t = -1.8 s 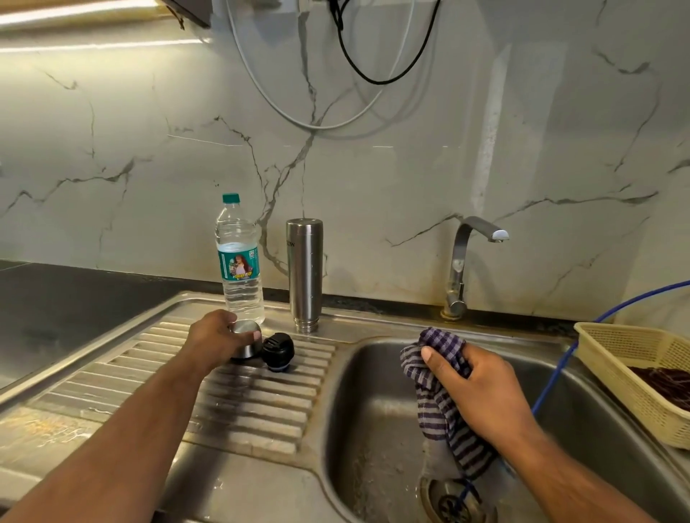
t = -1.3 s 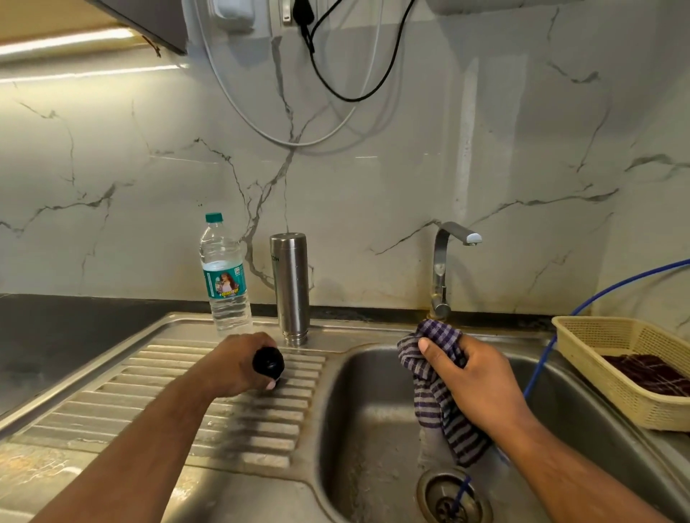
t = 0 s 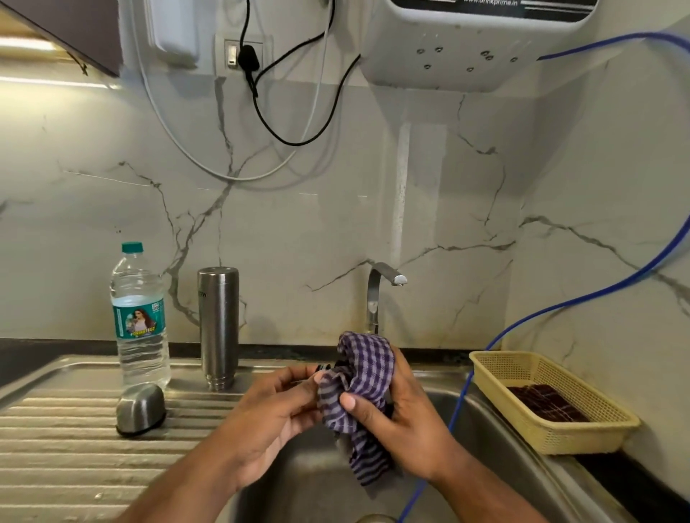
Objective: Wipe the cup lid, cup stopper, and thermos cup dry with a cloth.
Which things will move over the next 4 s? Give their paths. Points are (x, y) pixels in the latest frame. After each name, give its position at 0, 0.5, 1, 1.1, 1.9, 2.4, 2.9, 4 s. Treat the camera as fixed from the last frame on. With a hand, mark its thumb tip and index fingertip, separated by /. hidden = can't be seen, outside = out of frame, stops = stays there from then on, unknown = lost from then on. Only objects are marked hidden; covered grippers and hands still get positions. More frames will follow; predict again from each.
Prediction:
black cup stopper: (325, 377) (333, 381) (342, 384) (351, 390) (343, 385) (346, 376) (343, 383) (340, 371)
purple checkered cloth: (359, 397) (366, 401) (372, 423) (383, 438) (378, 425) (380, 424) (379, 428) (372, 414)
left hand: (323, 386)/(328, 377) (339, 383)/(356, 396) (357, 391)/(363, 355) (355, 402)/(366, 363) (350, 390)/(359, 369) (331, 378)/(344, 371) (335, 383)/(346, 374) (356, 397)/(355, 360)
right hand: (341, 395)/(350, 341) (346, 418)/(344, 364) (362, 356)/(350, 356) (367, 355)/(345, 376) (366, 352)/(353, 361) (376, 351)/(355, 350) (364, 357)/(349, 357) (349, 375)/(353, 352)

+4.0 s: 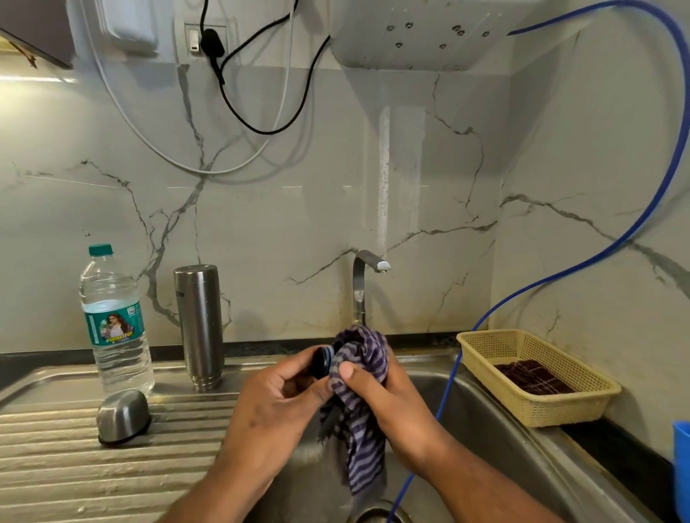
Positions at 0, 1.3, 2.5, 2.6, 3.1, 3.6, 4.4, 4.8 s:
black cup stopper: (325, 362) hidden (337, 382) (338, 383) (343, 388) (332, 397) (328, 383) (317, 382)
purple checkered cloth: (359, 402) (363, 393) (374, 419) (362, 398) (377, 427) (366, 390) (365, 430) (360, 437)
left hand: (341, 386)/(339, 350) (322, 361)/(342, 391) (347, 396)/(343, 355) (325, 357)/(338, 373) (344, 411)/(350, 358) (339, 390)/(357, 401) (335, 401)/(334, 360) (340, 418)/(330, 366)
right hand: (333, 365)/(338, 341) (338, 364)/(341, 366) (355, 350)/(339, 365) (341, 364)/(339, 364) (359, 351)/(339, 373) (339, 377)/(344, 367) (350, 343)/(334, 374) (334, 370)/(333, 368)

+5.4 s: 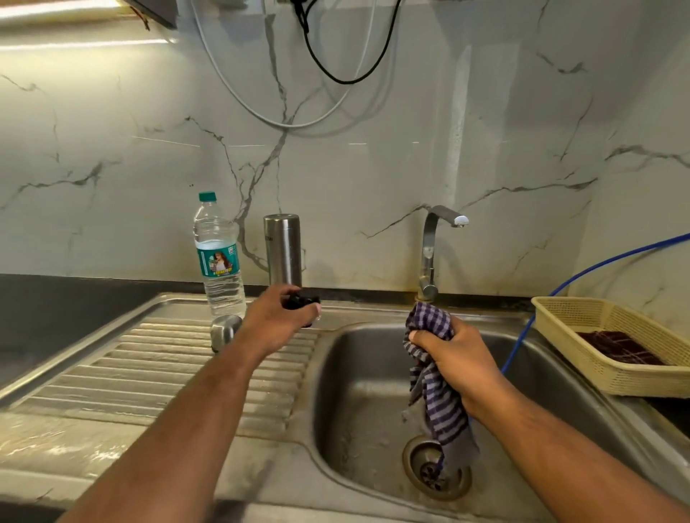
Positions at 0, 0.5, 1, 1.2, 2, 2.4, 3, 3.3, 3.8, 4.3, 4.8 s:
black cup stopper: (301, 305) (254, 322) (245, 316) (252, 321) (257, 349) stops
stainless steel thermos: (285, 266) (285, 266) (285, 266) (285, 266) (285, 266) (285, 266) (285, 266) (285, 266) (285, 266) (299, 264) (375, 320)
purple checkered cloth: (434, 377) (432, 382) (431, 379) (430, 380) (431, 378) (429, 379) (429, 380) (428, 378) (423, 379) (413, 357) (498, 322)
left hand: (320, 307)/(301, 294) (272, 323)/(255, 315) (256, 318)/(245, 304) (263, 320)/(247, 306) (228, 302)/(215, 295) (236, 333)/(218, 311) (239, 332)/(217, 308) (240, 333)/(215, 317) (291, 265)/(263, 246) (316, 267)/(287, 257) (411, 347)/(373, 300)
right hand: (411, 329)/(418, 315) (404, 336)/(410, 320) (404, 335)/(410, 318) (404, 335)/(409, 317) (405, 333)/(410, 315) (403, 337)/(409, 320) (402, 337)/(406, 319) (402, 337)/(406, 319) (400, 343)/(403, 321) (401, 345)/(402, 322) (485, 266)/(482, 262)

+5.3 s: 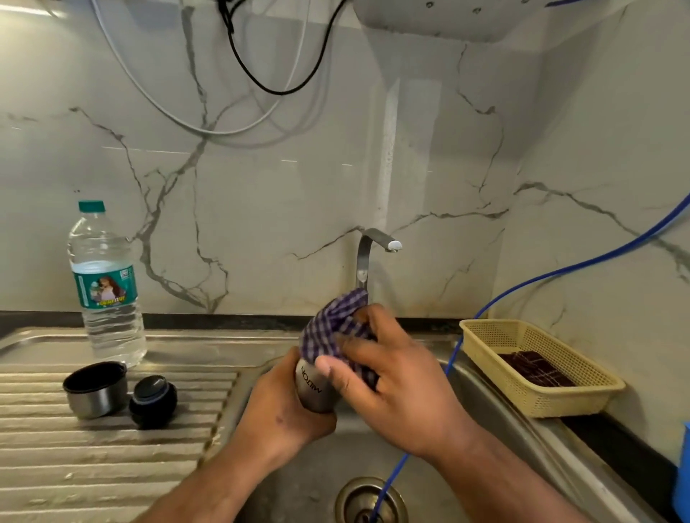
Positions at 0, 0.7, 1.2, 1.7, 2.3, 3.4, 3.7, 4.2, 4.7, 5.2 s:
stainless steel thermos: (318, 384) (325, 379) (325, 397) (325, 410) (322, 423) (304, 416) (326, 423) (317, 423) (314, 421) (311, 418)
purple checkered cloth: (337, 332) (381, 362) (422, 339) (381, 350) (385, 366) (317, 444) (394, 348) (392, 357) (382, 359) (373, 356)
left hand: (333, 424)/(325, 375) (337, 425)/(332, 359) (361, 372)/(335, 342) (310, 326)/(362, 376) (319, 329)/(355, 371) (308, 348)/(336, 380) (337, 341)/(365, 392) (328, 346)/(361, 398) (328, 350)/(368, 390) (324, 333)/(364, 379)
right hand: (324, 358)/(322, 351) (345, 364)/(343, 342) (400, 302)/(405, 283) (355, 325)/(351, 316) (353, 337)/(351, 345) (292, 458)/(282, 434) (372, 323)/(394, 337) (365, 330)/(389, 355) (355, 334)/(375, 351) (349, 337)/(353, 327)

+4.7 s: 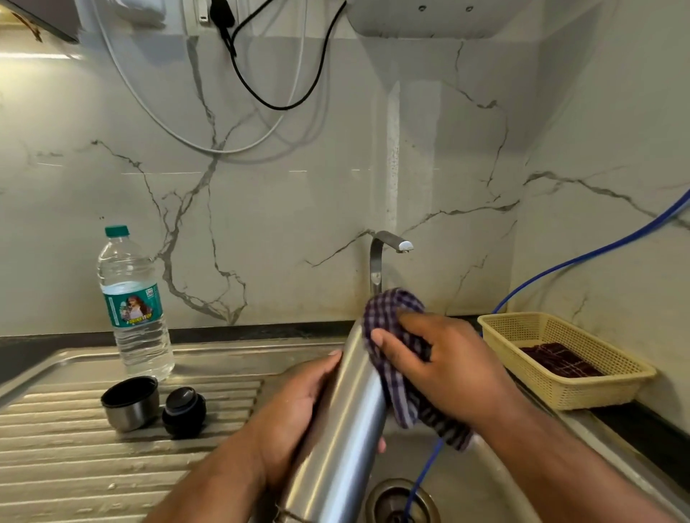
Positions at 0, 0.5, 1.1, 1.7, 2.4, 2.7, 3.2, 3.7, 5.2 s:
stainless steel thermos: (339, 423) (335, 420) (321, 426) (313, 396) (338, 412) (318, 411) (319, 408) (342, 413) (332, 366)
purple checkered cloth: (400, 358) (391, 356) (353, 408) (301, 471) (389, 364) (353, 409) (377, 375) (402, 355) (389, 372)
left hand: (347, 352)/(389, 389) (342, 336)/(384, 380) (329, 337)/(371, 370) (323, 328)/(356, 377) (333, 337)/(369, 372) (329, 332)/(365, 369) (320, 330)/(366, 368) (348, 343)/(375, 371) (364, 408)/(345, 339)
right hand: (371, 335)/(393, 350) (366, 339)/(369, 329) (332, 410)/(330, 403) (295, 512)/(278, 465) (367, 342)/(370, 335) (320, 417)/(317, 375) (350, 362)/(353, 332) (382, 330)/(385, 324) (365, 347)/(410, 380)

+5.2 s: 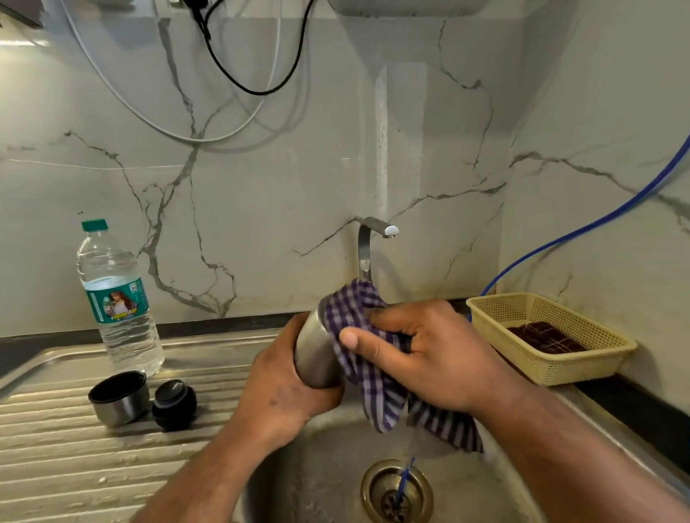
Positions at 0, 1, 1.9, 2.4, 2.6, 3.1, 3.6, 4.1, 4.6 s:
stainless steel thermos: (319, 352) (317, 373) (294, 381) (275, 385) (294, 376) (342, 290) (368, 310) (376, 326) (384, 334)
purple checkered cloth: (372, 354) (390, 351) (332, 404) (303, 371) (322, 363) (443, 317) (460, 334) (460, 347) (470, 343)
left hand: (352, 392)/(332, 325) (363, 374)/(328, 324) (288, 310)/(331, 345) (256, 325)/(301, 350) (276, 327)/(313, 341) (291, 307)/(303, 299) (311, 310)/(326, 329) (351, 338)/(352, 353) (348, 339)/(372, 364)
right hand: (347, 330)/(394, 361) (363, 322)/(363, 318) (295, 410)/(321, 428) (315, 484)/(273, 366) (314, 428)/(294, 344) (421, 282)/(418, 254) (431, 263)/(424, 261) (438, 256)/(428, 277) (456, 249)/(436, 272)

